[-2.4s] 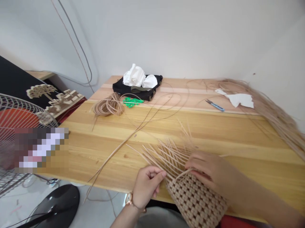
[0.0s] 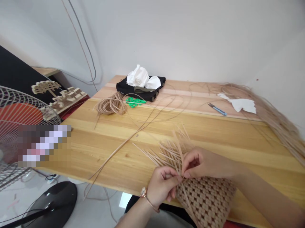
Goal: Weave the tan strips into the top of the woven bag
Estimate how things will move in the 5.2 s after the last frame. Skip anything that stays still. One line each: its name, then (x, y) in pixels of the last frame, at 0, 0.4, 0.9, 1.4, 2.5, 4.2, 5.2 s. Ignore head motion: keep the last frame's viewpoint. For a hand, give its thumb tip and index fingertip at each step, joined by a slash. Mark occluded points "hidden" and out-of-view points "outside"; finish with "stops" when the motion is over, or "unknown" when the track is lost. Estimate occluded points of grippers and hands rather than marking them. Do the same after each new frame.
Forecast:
left hand: (186, 177)/(180, 181) (190, 183)/(182, 185) (188, 178)/(181, 181) (187, 179)/(180, 180) (182, 179)/(181, 182) (192, 181)/(183, 183) (190, 181)/(188, 184)
right hand: (184, 176)/(184, 178) (181, 172)/(177, 172) (191, 166)/(185, 171) (189, 177)/(188, 185) (185, 180)/(181, 182) unknown

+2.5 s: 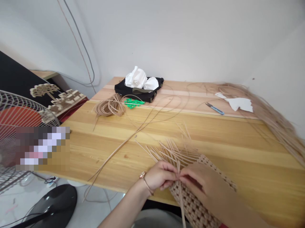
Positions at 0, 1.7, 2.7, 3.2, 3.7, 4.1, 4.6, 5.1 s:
left hand: (180, 178)/(179, 181) (189, 179)/(181, 183) (188, 180)/(186, 183) (185, 180)/(176, 187) (188, 178)/(182, 188) (190, 181)/(178, 189) (189, 181)/(177, 188) (192, 187)/(184, 194)

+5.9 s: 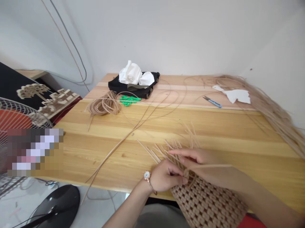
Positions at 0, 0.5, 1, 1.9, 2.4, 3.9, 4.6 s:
left hand: (189, 181)/(181, 188) (188, 179)/(181, 186) (180, 171)/(175, 181) (181, 169)/(187, 182) (178, 166)/(184, 163) (181, 175)/(186, 177) (181, 177)/(187, 180)
right hand: (182, 159)/(169, 153) (177, 160)/(178, 167) (177, 160)/(177, 167) (185, 173)/(187, 176) (186, 162)/(181, 160) (200, 186)/(194, 188) (188, 174)/(191, 178)

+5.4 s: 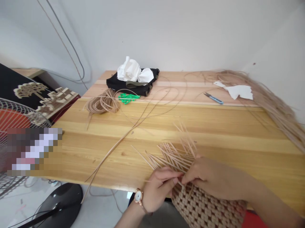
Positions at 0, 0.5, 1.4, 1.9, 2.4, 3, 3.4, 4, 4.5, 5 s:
left hand: (179, 178)/(186, 177) (167, 180)/(176, 182) (169, 190)/(175, 200) (167, 190)/(165, 193) (164, 185)/(162, 188) (180, 204)/(176, 206) (171, 189)/(169, 196) (166, 191)/(164, 200) (174, 209)/(173, 208) (158, 159)/(159, 167)
right hand: (191, 179)/(182, 190) (178, 181)/(180, 185) (186, 178)/(185, 187) (168, 196)/(171, 202) (174, 202)/(177, 211) (187, 195)/(185, 201) (175, 199)/(176, 202) (176, 208)/(173, 212) (175, 194)/(177, 202) (167, 157)/(165, 162)

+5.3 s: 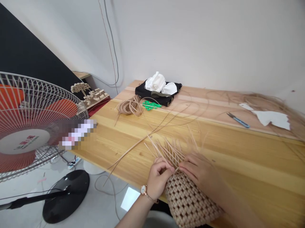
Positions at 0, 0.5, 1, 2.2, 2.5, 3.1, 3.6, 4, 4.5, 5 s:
left hand: (174, 168)/(175, 175) (167, 161)/(168, 165) (164, 163)/(162, 171) (185, 181)/(185, 177) (184, 181)/(184, 177) (184, 177)/(185, 179) (182, 177)/(185, 180) (182, 173)/(179, 178) (181, 174)/(179, 181) (182, 178)/(182, 184)
right hand: (183, 166)/(181, 171) (171, 168)/(173, 173) (180, 170)/(176, 174) (186, 178)/(187, 185) (184, 174)/(185, 181) (185, 170)/(183, 176) (182, 177)/(181, 174) (184, 177)/(182, 173) (185, 169)/(185, 175) (181, 164)/(177, 163)

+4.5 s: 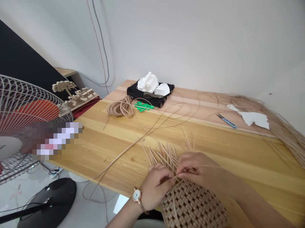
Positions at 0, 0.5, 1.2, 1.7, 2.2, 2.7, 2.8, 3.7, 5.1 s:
left hand: (174, 179)/(173, 187) (176, 184)/(176, 191) (176, 183)/(177, 189) (175, 181)/(176, 178) unknown
right hand: (179, 175)/(179, 181) (174, 169)/(170, 168) (177, 167)/(167, 171) (180, 187)/(178, 184) (166, 196)/(166, 199) (166, 193)/(163, 196) (170, 189)/(166, 187) (182, 172)/(183, 185) (184, 179)/(185, 184)

